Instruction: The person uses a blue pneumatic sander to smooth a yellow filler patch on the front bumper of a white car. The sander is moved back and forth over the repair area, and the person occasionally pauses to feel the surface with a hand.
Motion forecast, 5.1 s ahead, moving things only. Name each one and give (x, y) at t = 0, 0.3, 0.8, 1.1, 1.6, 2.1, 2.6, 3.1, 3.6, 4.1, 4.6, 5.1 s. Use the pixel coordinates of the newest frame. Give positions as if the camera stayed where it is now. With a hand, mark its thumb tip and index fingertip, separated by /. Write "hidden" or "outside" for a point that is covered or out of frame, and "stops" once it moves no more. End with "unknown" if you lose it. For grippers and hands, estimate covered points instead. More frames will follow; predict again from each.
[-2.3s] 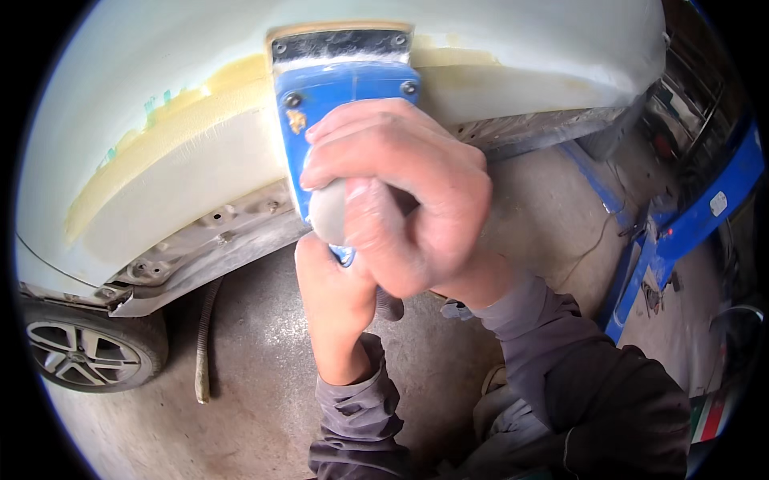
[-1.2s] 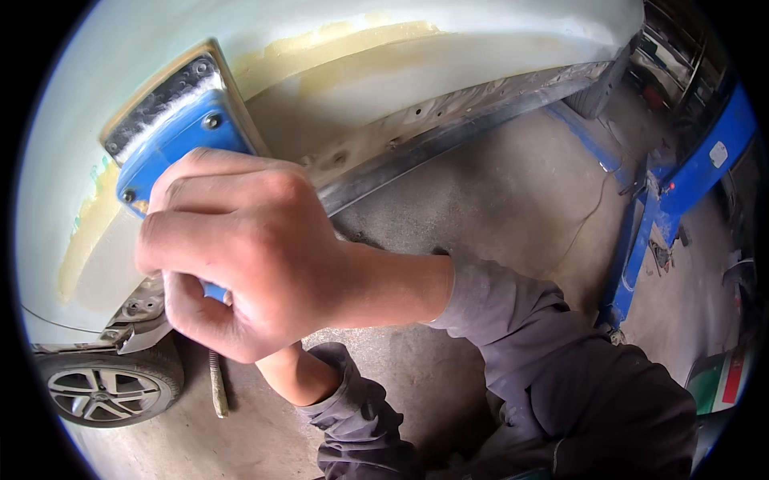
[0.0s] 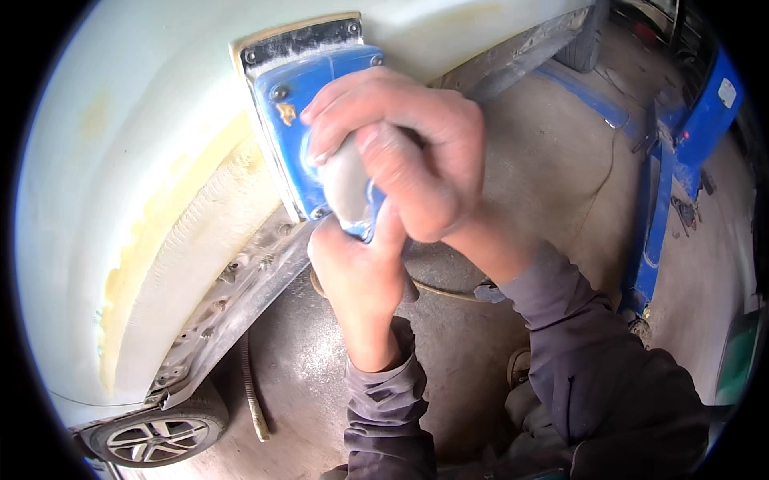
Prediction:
blue pneumatic sander: (334, 150) (300, 158) (291, 183) (167, 286) (234, 242) (221, 265) (344, 164) (274, 203) (234, 244) (185, 285) (380, 184) (373, 175)
left hand: (399, 189)/(377, 206) (369, 211)/(354, 203) (369, 213)/(361, 221) (230, 343)/(224, 307) (311, 265)/(320, 262) (296, 308)/(299, 292) (413, 215)/(382, 230) (347, 264)/(335, 250) (303, 289)/(301, 275) (230, 336)/(241, 309) (524, 271)/(502, 254) (487, 234)/(466, 240)
right hand: (372, 141)/(331, 141) (317, 157)/(297, 166) (296, 155)/(275, 174) (168, 342)/(168, 348) (218, 241)/(204, 261) (223, 310)/(210, 308) (376, 162)/(348, 168) (289, 250)/(274, 253) (240, 277)/(223, 281) (205, 346)/(194, 351) (339, 120)/(316, 95) (315, 97)/(318, 107)

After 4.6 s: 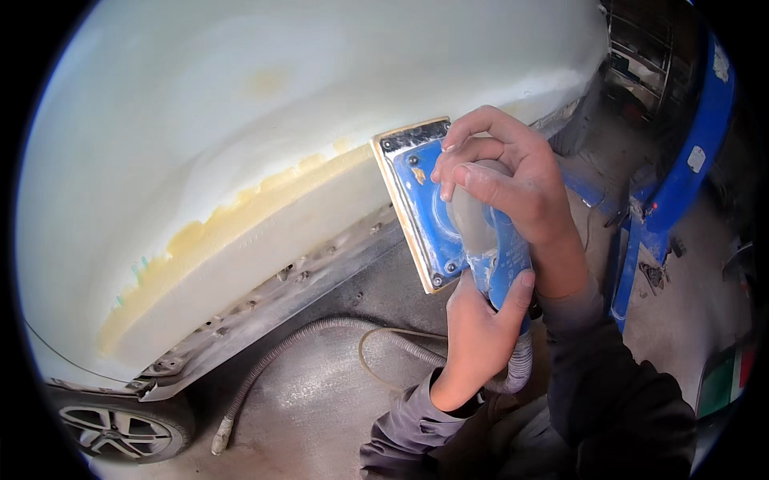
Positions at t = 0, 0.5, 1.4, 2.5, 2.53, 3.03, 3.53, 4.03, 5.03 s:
blue pneumatic sander: (457, 214) (442, 211) (367, 255) (162, 389) (158, 391) (148, 407) (157, 397) (259, 330) (406, 231)
left hand: (527, 274)/(509, 274) (503, 256)/(483, 268) (445, 299)/(435, 308) (226, 438)/(245, 422) (223, 439)/(242, 424) (198, 452)/(223, 438) (199, 437)/(234, 434) (332, 376)/(339, 374) (466, 275)/(451, 291)
right hand: (466, 172)/(450, 156) (435, 156)/(427, 161) (334, 233)/(330, 230) (132, 390)/(132, 386) (130, 394)/(131, 389) (131, 410)/(127, 405) (131, 391)/(131, 384) (215, 319)/(222, 312) (383, 198)/(377, 200)

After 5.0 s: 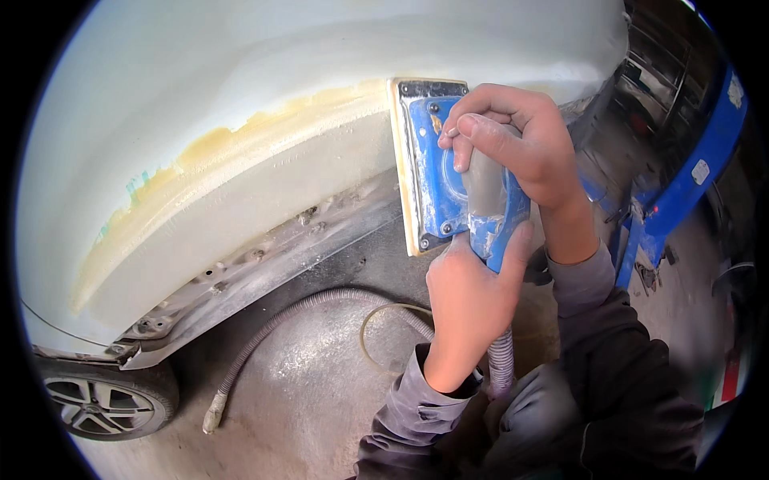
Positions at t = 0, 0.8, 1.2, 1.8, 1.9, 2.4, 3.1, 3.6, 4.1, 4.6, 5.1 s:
blue pneumatic sander: (463, 174) (191, 311) (447, 178) (433, 191) (416, 203) (460, 175) (499, 159) (500, 160) (486, 160) (479, 165) (300, 260)
left hand: (514, 228)/(490, 248) (208, 417)/(243, 371) (487, 226)/(466, 252) (478, 242)/(460, 260) (453, 259)/(443, 269) (493, 231)/(477, 235) (526, 208)/(505, 226) (529, 207)/(510, 224) (541, 220)/(514, 225) (536, 226)/(506, 230) (406, 317)/(387, 309)
right hand: (459, 128)/(443, 134) (131, 349)/(135, 350) (430, 125)/(416, 129) (408, 147)/(396, 152) (377, 162)/(369, 164) (440, 139)/(432, 141) (496, 121)/(487, 125) (492, 116)/(484, 123) (483, 115)/(472, 124) (463, 117)/(453, 125) (232, 233)/(245, 230)

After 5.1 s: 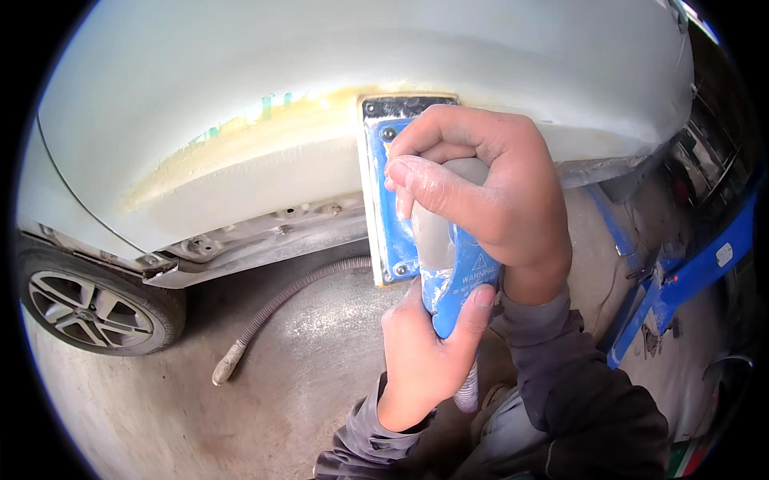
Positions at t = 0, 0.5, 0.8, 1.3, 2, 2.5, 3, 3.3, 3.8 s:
blue pneumatic sander: (427, 216) (412, 216) (297, 242) (271, 252) (240, 272) (199, 277) (200, 279) (191, 272) (201, 273)
left hand: (489, 289)/(462, 284) (477, 292)/(448, 291) (392, 323)/(381, 316) (364, 335)/(369, 331) (324, 350)/(336, 352) (272, 346)/(301, 346) (275, 338)/(302, 325) (269, 337)/(300, 324) (282, 335)/(306, 320)
right hand: (404, 171)/(403, 174) (390, 164)/(387, 171) (247, 201)/(258, 205) (217, 202)/(230, 199) (175, 221)/(193, 216) (149, 247)/(161, 242) (144, 276)/(150, 266) (141, 279)/(148, 269) (146, 259)/(155, 254)

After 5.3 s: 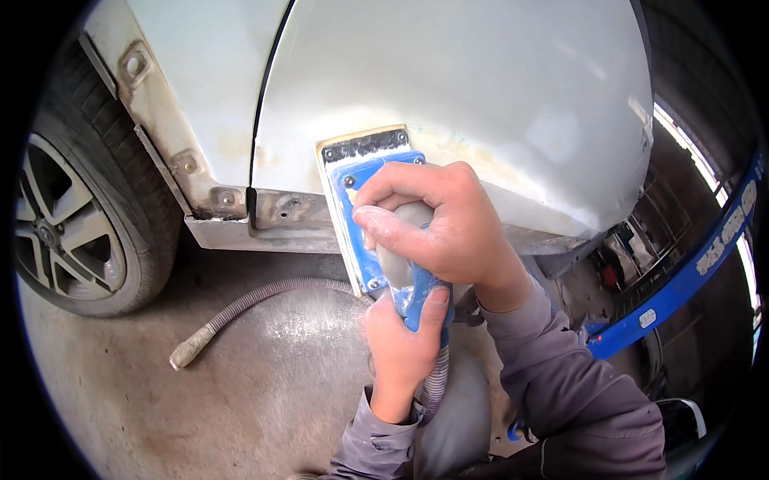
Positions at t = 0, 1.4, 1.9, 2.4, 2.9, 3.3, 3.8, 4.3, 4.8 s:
blue pneumatic sander: (387, 230) (421, 222) (407, 226) (421, 230) (434, 234) (459, 226) (427, 223) (434, 225) (455, 226)
left hand: (443, 289)/(433, 295) (465, 273)/(437, 299) (459, 277)/(433, 301) (462, 284)/(439, 304) (476, 282)/(453, 301) (491, 272)/(458, 294) (477, 265)/(455, 294) (480, 266)/(459, 296) (500, 269)/(470, 296)
right hand: (369, 214)/(367, 207) (425, 168)/(413, 175) (412, 170)/(399, 175) (421, 180)/(412, 185) (432, 179)/(420, 186) (471, 172)/(456, 178) (434, 161)/(421, 168) (441, 165)/(427, 172) (464, 166)/(448, 173)

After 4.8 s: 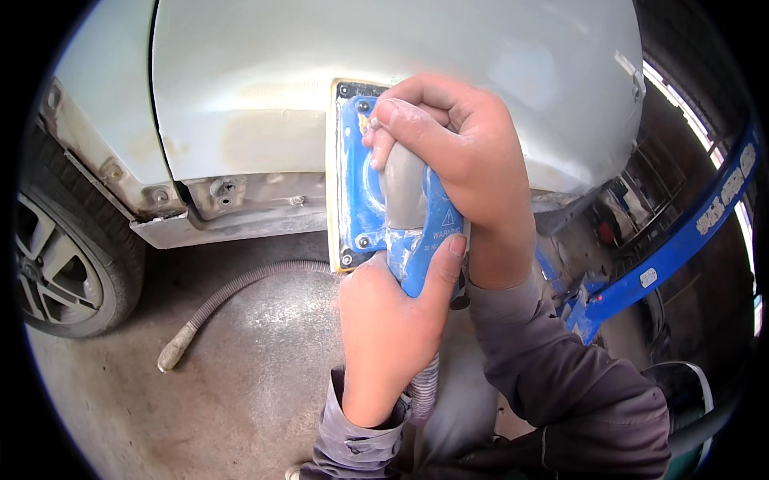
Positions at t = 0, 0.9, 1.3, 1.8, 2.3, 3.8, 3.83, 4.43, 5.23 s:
blue pneumatic sander: (393, 190) (399, 194) (399, 195) (392, 208) (404, 209) (463, 198) (455, 195) (398, 193) (383, 196)
left hand: (460, 240)/(431, 273) (454, 242)/(434, 274) (461, 248)/(435, 276) (445, 259)/(426, 281) (448, 258)/(426, 281) (478, 247)/(458, 265) (474, 250)/(453, 267) (416, 277)/(402, 290) (399, 269)/(385, 285)
right hand: (388, 110)/(375, 124) (375, 110)/(364, 125) (395, 118)/(384, 133) (384, 138)/(372, 153) (394, 138)/(383, 155) (461, 148)/(453, 156) (453, 149)/(447, 157) (393, 184)/(398, 174) (373, 177)/(379, 171)

